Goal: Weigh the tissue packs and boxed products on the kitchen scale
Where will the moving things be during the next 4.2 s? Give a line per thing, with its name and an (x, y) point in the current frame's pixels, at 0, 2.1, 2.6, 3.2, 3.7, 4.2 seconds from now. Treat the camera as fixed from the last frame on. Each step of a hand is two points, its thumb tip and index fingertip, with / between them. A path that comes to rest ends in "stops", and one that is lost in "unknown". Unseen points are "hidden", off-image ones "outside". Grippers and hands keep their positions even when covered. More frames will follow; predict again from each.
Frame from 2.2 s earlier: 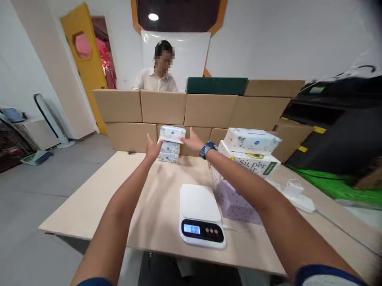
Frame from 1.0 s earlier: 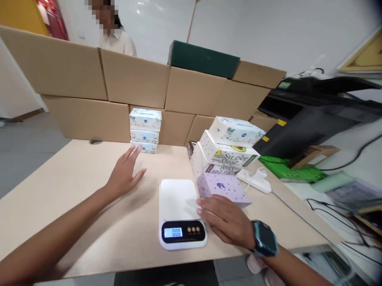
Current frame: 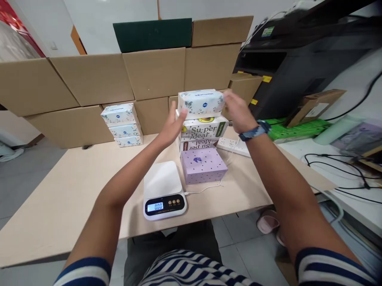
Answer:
white floral tissue pack: (201, 103) (169, 173) stops
right hand: (222, 93)/(218, 90) (196, 201)/(193, 174) (195, 184)/(192, 196) (185, 193)/(193, 196) (183, 195)/(190, 186) (204, 188)/(203, 187)

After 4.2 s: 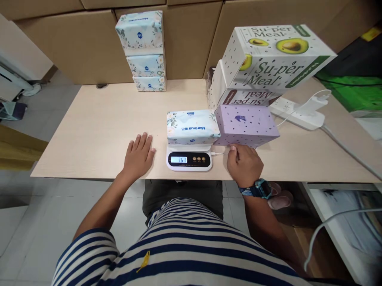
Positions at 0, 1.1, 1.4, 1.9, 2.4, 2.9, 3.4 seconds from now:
white floral tissue pack: (192, 126) (152, 107) (147, 98) (145, 94) stops
right hand: (231, 148)/(228, 147) (154, 120)/(155, 96) (153, 107)/(151, 91) (147, 102)/(145, 90) stops

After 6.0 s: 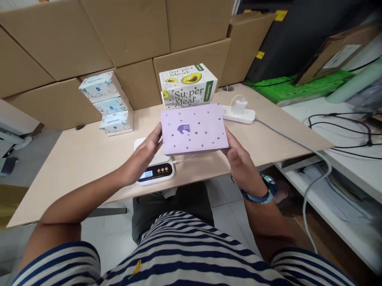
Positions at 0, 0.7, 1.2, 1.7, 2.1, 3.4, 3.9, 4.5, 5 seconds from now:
purple dotted box: (193, 130) (152, 146) (159, 145) (157, 144) (157, 144) (158, 146) (158, 147) (155, 151) (104, 119)
left hand: (150, 145)/(167, 120) (110, 152)/(125, 137) (119, 141)/(143, 134) (117, 146)/(139, 133) (117, 145)/(142, 134) (121, 146)/(139, 135) (122, 146)/(140, 137) (106, 161)/(117, 148) (107, 139)/(100, 127)
right hand: (227, 151)/(215, 120) (168, 133)/(165, 123) (171, 134)/(160, 132) (173, 136)/(160, 124) (171, 139)/(163, 125) (173, 137)/(165, 129) (174, 136)/(161, 138) (174, 147)/(170, 136) (111, 131)/(115, 110)

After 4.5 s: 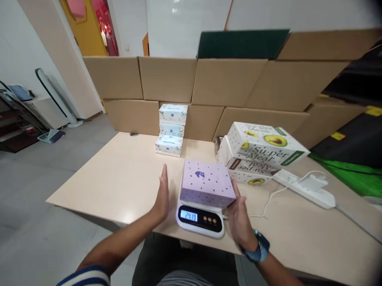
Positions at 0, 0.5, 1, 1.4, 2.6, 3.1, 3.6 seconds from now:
purple dotted box: (207, 184) (171, 134) (167, 137) (169, 135) (171, 129) stops
green-label Super Meal avocado box: (266, 145) (266, 145) (266, 145) (266, 145) (266, 145) (251, 138) (237, 132)
left hand: (164, 174)/(169, 163) (169, 153)/(161, 138) (157, 147)/(151, 136) (157, 147)/(153, 137) (192, 165)/(190, 155) (237, 150)/(227, 133) (215, 160)/(206, 131)
right hand: (239, 191)/(228, 175) (178, 148)/(184, 130) (176, 140)/(179, 134) (177, 141)/(179, 135) (296, 167)/(281, 155) unknown

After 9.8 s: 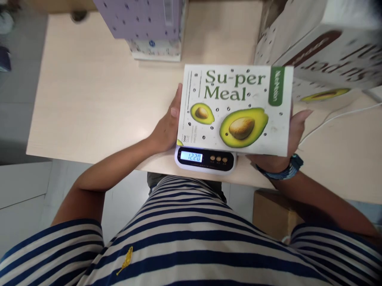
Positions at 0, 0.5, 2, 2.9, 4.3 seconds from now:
green-label Super Meal avocado box: (235, 109) (221, 113) outside outside outside
right hand: (307, 103)/(272, 75) (277, 104)/(262, 80) outside unknown

